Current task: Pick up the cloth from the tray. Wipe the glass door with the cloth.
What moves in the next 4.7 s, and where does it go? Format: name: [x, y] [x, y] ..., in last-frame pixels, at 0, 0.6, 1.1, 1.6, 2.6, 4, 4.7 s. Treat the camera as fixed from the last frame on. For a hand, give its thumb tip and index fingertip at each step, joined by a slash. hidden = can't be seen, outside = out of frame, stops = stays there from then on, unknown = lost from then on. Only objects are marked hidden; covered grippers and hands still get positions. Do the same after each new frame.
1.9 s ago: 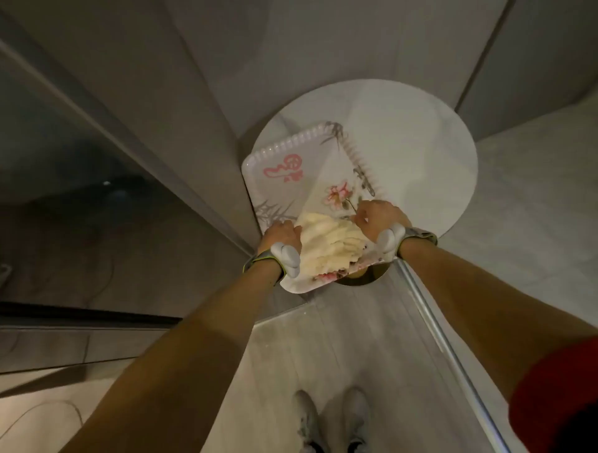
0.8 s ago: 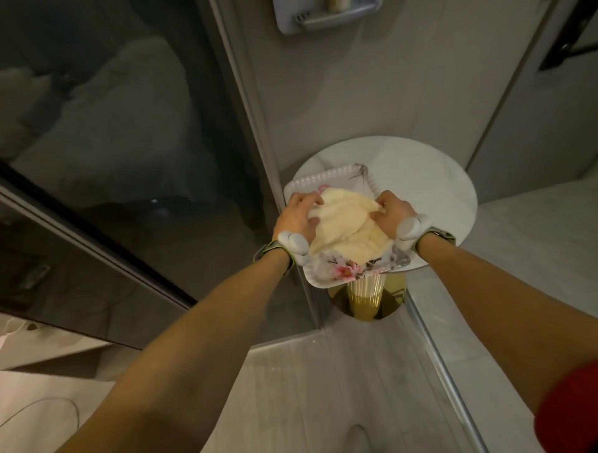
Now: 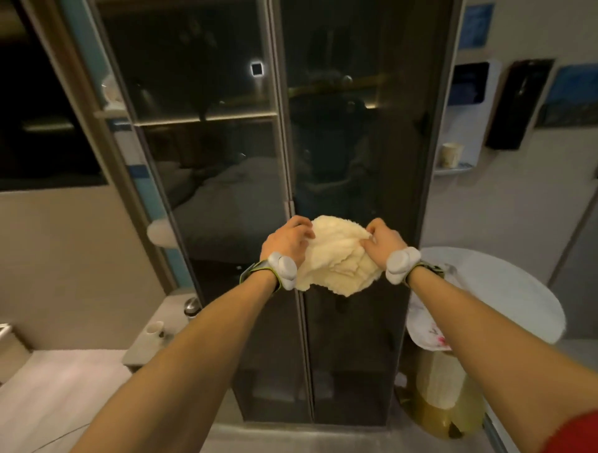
pale yellow cloth: [336, 255] [239, 188] [232, 174] [237, 177] [227, 118] [178, 25] [143, 34]
left hand: [306, 239]/[314, 238] [214, 190]/[214, 167] [216, 183]/[229, 156] [237, 188]/[235, 156] [229, 134]/[227, 95] [183, 39]/outside [145, 50]/[130, 3]
right hand: [361, 238]/[366, 236] [264, 177]/[269, 178] [261, 157]/[262, 147] [250, 193]/[250, 163] [242, 131]/[239, 97] [197, 43]/outside [163, 49]/[143, 2]

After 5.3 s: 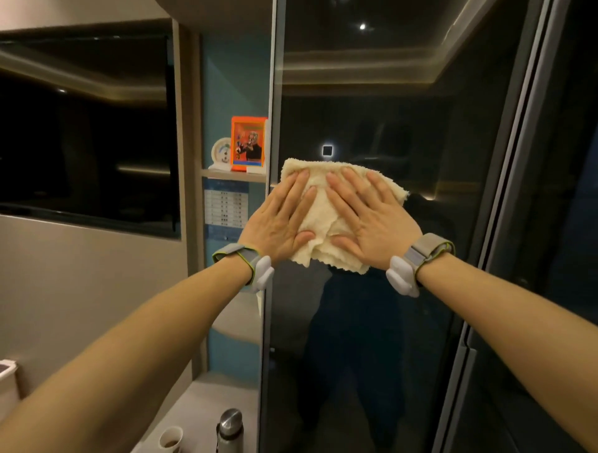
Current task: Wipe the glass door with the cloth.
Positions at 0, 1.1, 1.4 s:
pale yellow cloth: [329, 216] [318, 326] [375, 330]
left hand: [317, 231]/[313, 181] [305, 344]/[304, 303] [359, 343]/[363, 304]
right hand: [332, 236]/[329, 186] [328, 349]/[321, 308] [385, 352]/[379, 312]

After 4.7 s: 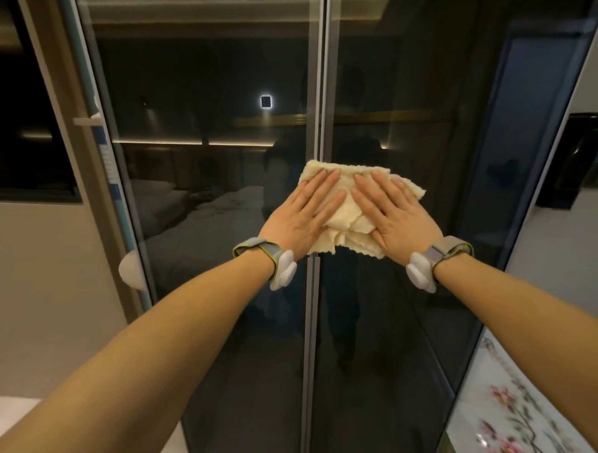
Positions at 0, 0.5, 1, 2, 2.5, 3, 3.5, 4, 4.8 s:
pale yellow cloth: [349, 208] [362, 225] [410, 232] [469, 13] outside outside [461, 80] [461, 172] [457, 277]
left hand: [323, 228]/[341, 190] [332, 242]/[350, 207] [390, 251]/[404, 207] [427, 51]/outside outside outside [417, 103]/[435, 58] [424, 189]/[444, 146] [419, 302]/[445, 268]
right hand: [360, 226]/[354, 186] [372, 242]/[362, 205] [422, 241]/[413, 206] [479, 36]/outside outside outside [468, 102]/[458, 63] [471, 188]/[460, 152] [497, 313]/[475, 278]

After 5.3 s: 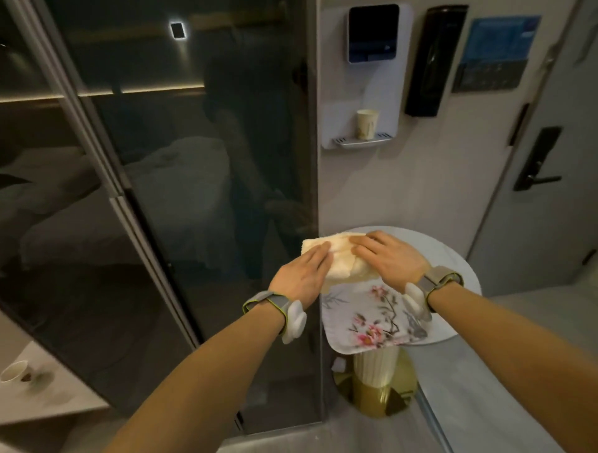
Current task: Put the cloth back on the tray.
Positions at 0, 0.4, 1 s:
pale yellow cloth: [340, 260] [376, 298] [375, 317]
left hand: [318, 273]/[332, 244] [355, 306]/[366, 284] [348, 294]/[349, 277]
right hand: [380, 265]/[362, 253] [404, 297]/[382, 284] [396, 291]/[378, 273]

